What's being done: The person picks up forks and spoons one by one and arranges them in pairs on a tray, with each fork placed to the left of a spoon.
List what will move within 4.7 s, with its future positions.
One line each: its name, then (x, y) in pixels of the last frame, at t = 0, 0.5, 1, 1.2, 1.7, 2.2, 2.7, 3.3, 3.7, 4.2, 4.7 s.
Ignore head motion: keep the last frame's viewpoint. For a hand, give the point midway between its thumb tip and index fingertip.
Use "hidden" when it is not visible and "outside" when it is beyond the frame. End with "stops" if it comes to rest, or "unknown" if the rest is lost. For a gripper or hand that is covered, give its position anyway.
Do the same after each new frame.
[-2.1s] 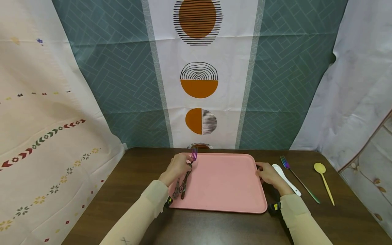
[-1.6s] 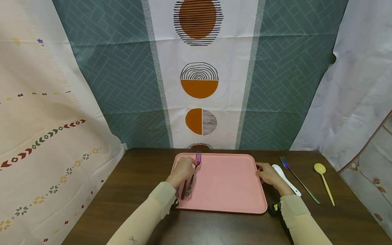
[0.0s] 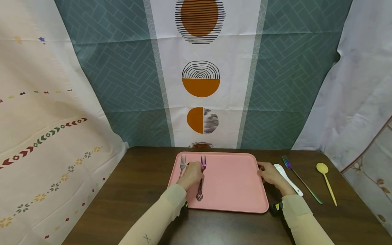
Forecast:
left hand: (202, 175) (199, 170) (194, 166) (191, 165) (180, 161) (172, 163) (171, 165) (172, 170) stops
right hand: (256, 168) (256, 168) (256, 168) (256, 168) (255, 168) (255, 169) (255, 169) (255, 169) (257, 168) (274, 162) (285, 173)

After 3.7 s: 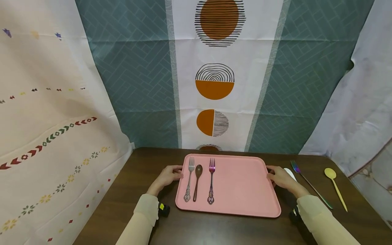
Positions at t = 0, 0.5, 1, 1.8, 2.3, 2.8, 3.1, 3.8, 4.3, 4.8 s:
white ceramic soup spoon: (292, 176) (292, 176) (292, 176) (294, 183) (294, 184) (295, 184) (294, 182) (273, 173) (261, 173) (251, 175)
right hand: (266, 171) (285, 165) (296, 177) (293, 184) (293, 186) (293, 185) (291, 182) (269, 174) (258, 174) (248, 175)

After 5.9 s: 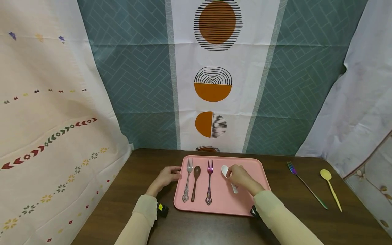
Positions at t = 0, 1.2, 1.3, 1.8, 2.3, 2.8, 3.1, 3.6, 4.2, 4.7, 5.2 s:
white ceramic soup spoon: (229, 178) (218, 183) stops
right hand: (226, 180) (217, 184) (216, 185) (216, 186) (215, 185) (219, 178) (223, 175) (232, 173) (241, 170) (247, 169) (253, 168)

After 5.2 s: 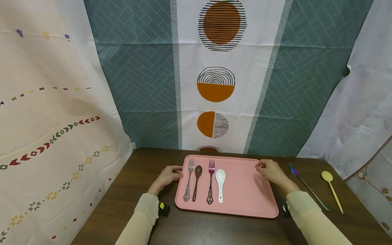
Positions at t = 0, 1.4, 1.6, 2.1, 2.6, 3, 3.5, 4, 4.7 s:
right hand: (255, 168) (283, 175) (285, 174) (292, 173) (297, 174) (298, 175) stops

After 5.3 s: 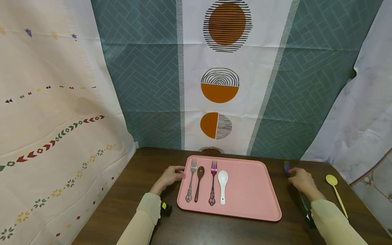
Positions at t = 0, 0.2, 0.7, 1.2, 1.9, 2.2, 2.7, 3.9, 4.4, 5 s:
iridescent rainbow fork: (296, 187) (292, 186) (285, 184) (277, 181) (267, 183) (263, 183) (257, 185) (248, 187) (243, 187) (241, 186)
right hand: (289, 176) (285, 175) (278, 173) (271, 171) (259, 173) (255, 173) (250, 175) (242, 179) (240, 179) (239, 182)

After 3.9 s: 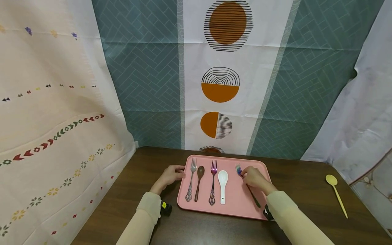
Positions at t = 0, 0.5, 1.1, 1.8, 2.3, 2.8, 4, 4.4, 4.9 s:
right hand: (242, 179) (240, 179) (239, 182) (238, 180) (238, 179) (238, 179) (246, 172) (253, 172) (263, 171)

